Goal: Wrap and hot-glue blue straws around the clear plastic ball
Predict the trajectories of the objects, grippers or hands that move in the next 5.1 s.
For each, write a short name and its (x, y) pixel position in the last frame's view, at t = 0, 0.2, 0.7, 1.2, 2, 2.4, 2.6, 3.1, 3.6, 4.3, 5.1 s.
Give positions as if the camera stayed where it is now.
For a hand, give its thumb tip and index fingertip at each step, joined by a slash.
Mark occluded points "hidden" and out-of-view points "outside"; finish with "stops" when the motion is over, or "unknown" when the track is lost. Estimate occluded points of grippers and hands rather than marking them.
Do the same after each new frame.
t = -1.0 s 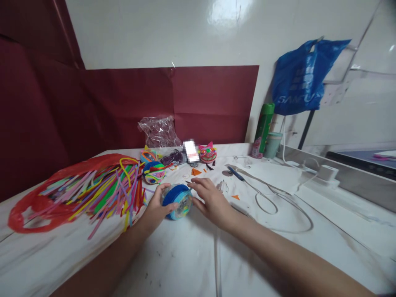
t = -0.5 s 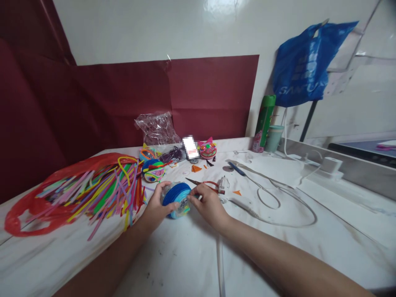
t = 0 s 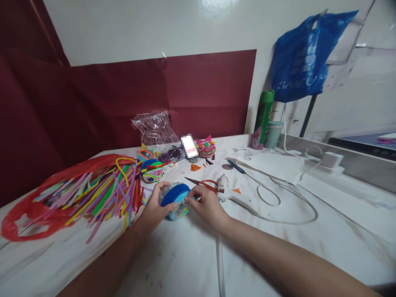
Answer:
left hand: (176, 203)/(169, 185) (175, 203)/(169, 185) (176, 203)/(170, 186) (173, 199)/(171, 186) (175, 203)/(169, 186) (169, 197)/(167, 186) (168, 195)/(167, 186) (170, 196)/(168, 187) (175, 201)/(168, 185) (177, 205)/(170, 185) (180, 204)/(171, 185)
right hand: (188, 199)/(188, 201) (187, 201)/(187, 203) (188, 201)/(187, 202) (189, 202)/(187, 203) (190, 203)/(187, 199) (193, 196)/(191, 196) (196, 196)/(192, 196) (190, 198)/(189, 199) (190, 197)/(187, 193) (190, 199)/(191, 201) (187, 200)/(186, 199)

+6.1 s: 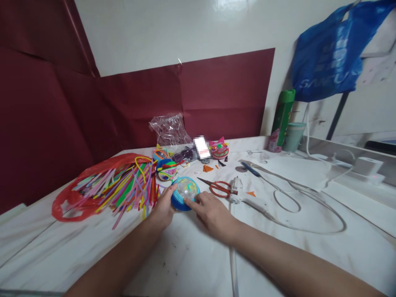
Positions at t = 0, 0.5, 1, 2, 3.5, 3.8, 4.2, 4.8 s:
white hot glue gun: (239, 192) (239, 192) (238, 191) (235, 189) (221, 199) stops
left hand: (177, 184)/(180, 184) (176, 184)/(176, 185) (171, 183)/(176, 180) (186, 196)/(180, 182) (189, 195)/(180, 182) stops
right hand: (197, 210)/(183, 200) (200, 207)/(185, 196) (216, 185)/(210, 182) (244, 196)/(244, 192) (228, 207)/(225, 213) (229, 206)/(227, 215) (232, 206)/(230, 217) (231, 207)/(227, 215)

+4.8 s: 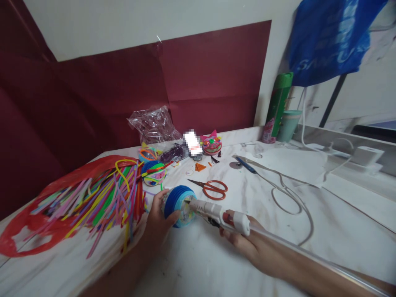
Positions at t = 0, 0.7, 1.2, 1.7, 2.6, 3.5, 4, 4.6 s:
white hot glue gun: (217, 215) (216, 215) (216, 215) (218, 212) (219, 212) (218, 213) (218, 215) (233, 190)
right hand: (228, 229)/(224, 238) (228, 229)/(224, 238) (228, 230)/(225, 240) (228, 227)/(225, 236) (229, 225)/(228, 236) (229, 227)/(228, 239) (228, 226)/(224, 235) (241, 196)/(240, 195)

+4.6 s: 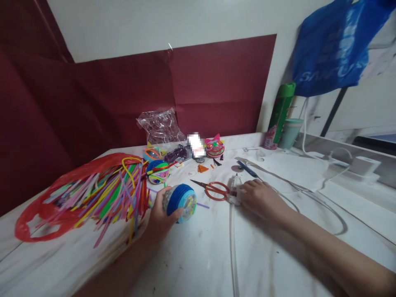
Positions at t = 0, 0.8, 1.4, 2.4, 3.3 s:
right hand: (242, 197)/(241, 196) (200, 214)/(191, 208) (199, 220)/(187, 206) (200, 221)/(187, 209) (207, 200)/(209, 204)

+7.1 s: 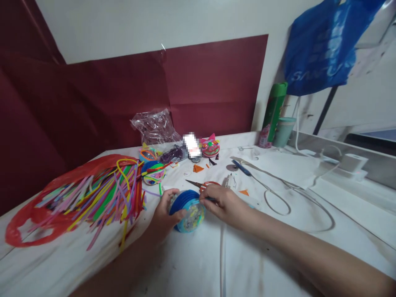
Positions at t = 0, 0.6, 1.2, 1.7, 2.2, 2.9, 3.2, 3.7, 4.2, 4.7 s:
light blue straw: (212, 200) (241, 207) (241, 208) (242, 209) (240, 208) (209, 209) stops
left hand: (185, 208)/(178, 192) (187, 214)/(180, 194) (189, 213)/(181, 196) (188, 212)/(179, 195) (189, 212)/(180, 196) (188, 212)/(179, 195) (187, 207)/(180, 194) (188, 212)/(180, 195) (182, 203)/(181, 195) (174, 200)/(176, 190)
right hand: (201, 201)/(200, 205) (200, 208)/(200, 214) (199, 209)/(199, 216) (199, 209)/(199, 215) (199, 211)/(198, 215) (200, 210)/(200, 212) stops

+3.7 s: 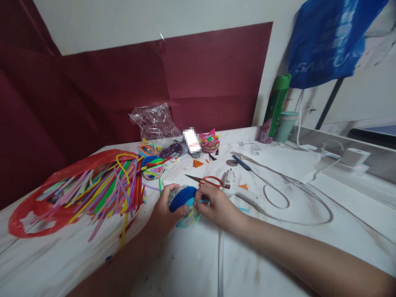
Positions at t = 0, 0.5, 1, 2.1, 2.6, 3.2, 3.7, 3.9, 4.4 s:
clear plastic ball wrapped in blue straws: (185, 205) (187, 206) (185, 206) (182, 204) (177, 198) (176, 196) (181, 198) stops
light blue straw: (206, 201) (207, 200) (205, 200) (210, 190) (193, 167) (193, 168) (205, 178) (204, 178) (208, 181)
left hand: (187, 205)/(179, 189) (181, 196)/(180, 188) (173, 193)/(175, 184) (179, 199)/(174, 187) (166, 188)/(170, 187) (168, 189)/(167, 184) (183, 199)/(168, 184) (182, 199)/(169, 184) (184, 202)/(171, 185)
right hand: (199, 204)/(198, 205) (200, 203)/(200, 203) (199, 203)/(200, 204) (203, 193)/(201, 190) (201, 195)/(206, 202) (202, 199)/(201, 203) (199, 209)/(200, 214) (199, 209)/(201, 215) (200, 210)/(202, 212)

